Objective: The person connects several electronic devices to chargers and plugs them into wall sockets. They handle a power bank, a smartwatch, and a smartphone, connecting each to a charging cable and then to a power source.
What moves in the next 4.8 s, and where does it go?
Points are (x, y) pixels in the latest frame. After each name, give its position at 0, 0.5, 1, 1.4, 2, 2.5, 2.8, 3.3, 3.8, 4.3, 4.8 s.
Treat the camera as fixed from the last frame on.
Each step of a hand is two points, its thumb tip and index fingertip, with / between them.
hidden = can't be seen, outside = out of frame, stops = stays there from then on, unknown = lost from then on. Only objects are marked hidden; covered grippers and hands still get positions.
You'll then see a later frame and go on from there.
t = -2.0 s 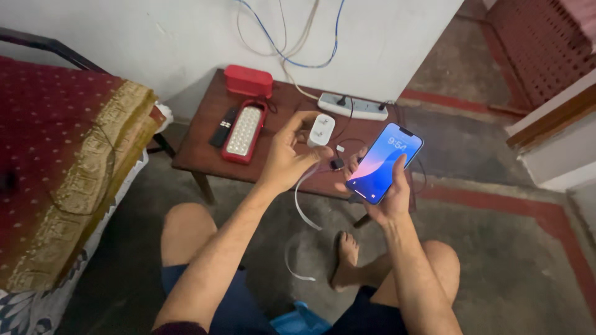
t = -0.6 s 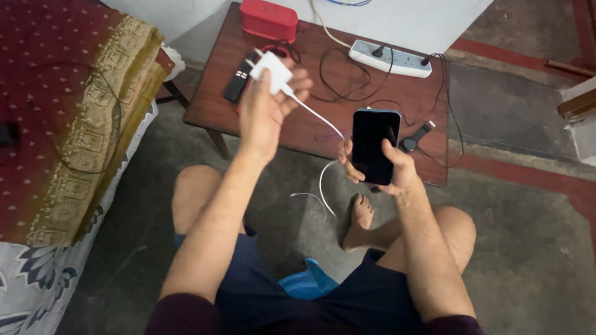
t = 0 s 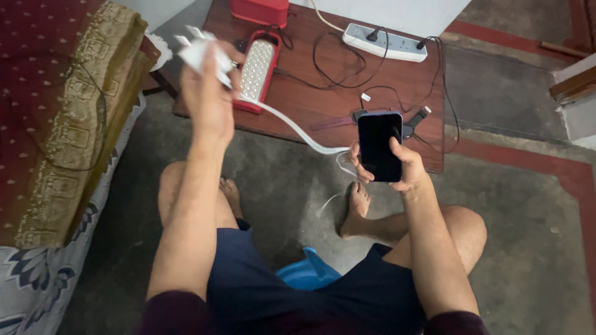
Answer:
smartphone: (380, 146) (364, 127) (341, 117) (334, 117) (329, 111) (323, 112) (317, 113) stops
white charger with cable: (205, 54) (315, 109) (308, 108) (305, 110) (301, 108) (310, 104) (317, 92) (255, 58) (338, 147) (292, 97) (285, 94)
left hand: (216, 52)/(235, 52) (329, 112)/(332, 114) (320, 113)/(321, 115) (317, 114)/(318, 115) (314, 110)/(314, 115) (317, 106)/(322, 110) (322, 93)/(330, 89) (261, 54)/(274, 53) (351, 156)/(345, 142) (319, 97)/(316, 98) (305, 91)/(298, 92)
right hand: (398, 142)/(357, 156) (377, 109)/(346, 125) (338, 121)/(345, 118) (335, 122)/(351, 118) (329, 122)/(345, 115) (324, 124)/(332, 115) (340, 107)/(324, 120) (332, 137)/(328, 150) (369, 98)/(352, 108) (337, 142)/(324, 137) (364, 124)/(358, 135)

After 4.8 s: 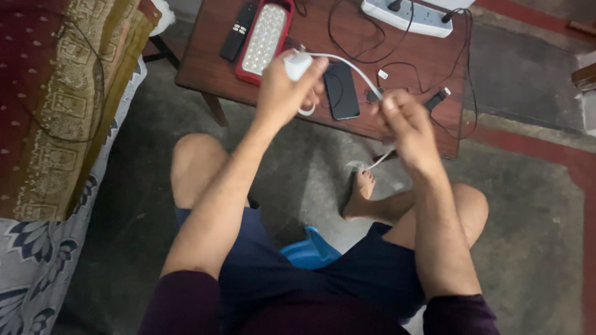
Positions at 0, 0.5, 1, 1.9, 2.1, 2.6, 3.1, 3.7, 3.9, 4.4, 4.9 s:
white charger with cable: (298, 65) (332, 74) (392, 80) (428, 71) (427, 74) (535, 11) outside (425, 105) (409, 110) (395, 113) (492, 84)
left hand: (321, 63)/(311, 63) (341, 75)/(345, 56) (372, 97)/(373, 63) (411, 142)/(416, 118) (415, 135)/(410, 114) (411, 155)/(406, 157) (360, 162)/(352, 164) (366, 111)/(365, 109) (354, 106)/(361, 104) (359, 128)/(363, 78) (371, 150)/(363, 144)
right hand: (386, 102)/(377, 114) (385, 84)/(371, 85) (414, 72)/(383, 78) (450, 63)/(425, 67) (447, 63)/(437, 61) (543, 35)/(558, 2) outside (420, 101)/(435, 111) (407, 120)/(416, 109) (416, 109)/(388, 103) (519, 91)/(486, 84)

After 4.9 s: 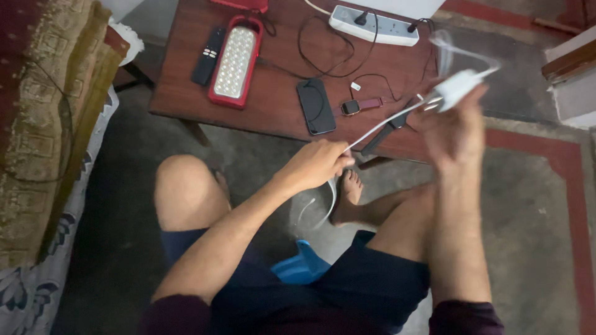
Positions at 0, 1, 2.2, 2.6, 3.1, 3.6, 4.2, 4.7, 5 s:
white charger with cable: (456, 89) (369, 148) (438, 95) (421, 101) (386, 144) (358, 162) (445, 44) outside (418, 10)
left hand: (351, 160)/(343, 155) (350, 110)/(342, 103) (337, 36)/(345, 15) (363, 31)/(366, 23) (367, 105)/(350, 71) (340, 107)/(345, 95) (364, 148)/(367, 164) (356, 183)/(352, 183) (364, 129)/(359, 135)
right hand: (481, 95)/(450, 90) (389, 140)/(364, 132) (456, 95)/(434, 89) (440, 98)/(416, 90) (396, 147)/(377, 132) (363, 176)/(352, 153) (448, 58)/(462, 36) (459, 6)/(467, 1) (426, 15)/(432, 11)

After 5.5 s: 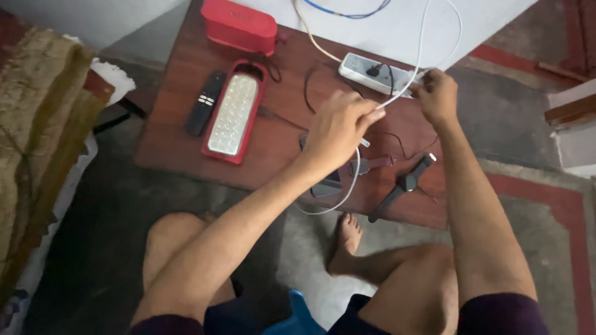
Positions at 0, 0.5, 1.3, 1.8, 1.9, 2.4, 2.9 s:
white charger with cable: (418, 81) (402, 68) (400, 68) (400, 67) (399, 68) (398, 70) (398, 74)
left hand: (383, 110)/(373, 111) (384, 105)/(377, 102) (377, 103)/(368, 104) (378, 101)/(368, 104) (377, 101)/(367, 105) (374, 102)/(361, 107) (373, 104)/(365, 104)
right hand: (412, 84)/(418, 78) (397, 74)/(405, 63) (398, 76)/(405, 64) (402, 73)/(404, 63) (401, 73)/(404, 63) (402, 74)/(405, 65) (405, 78)/(405, 72)

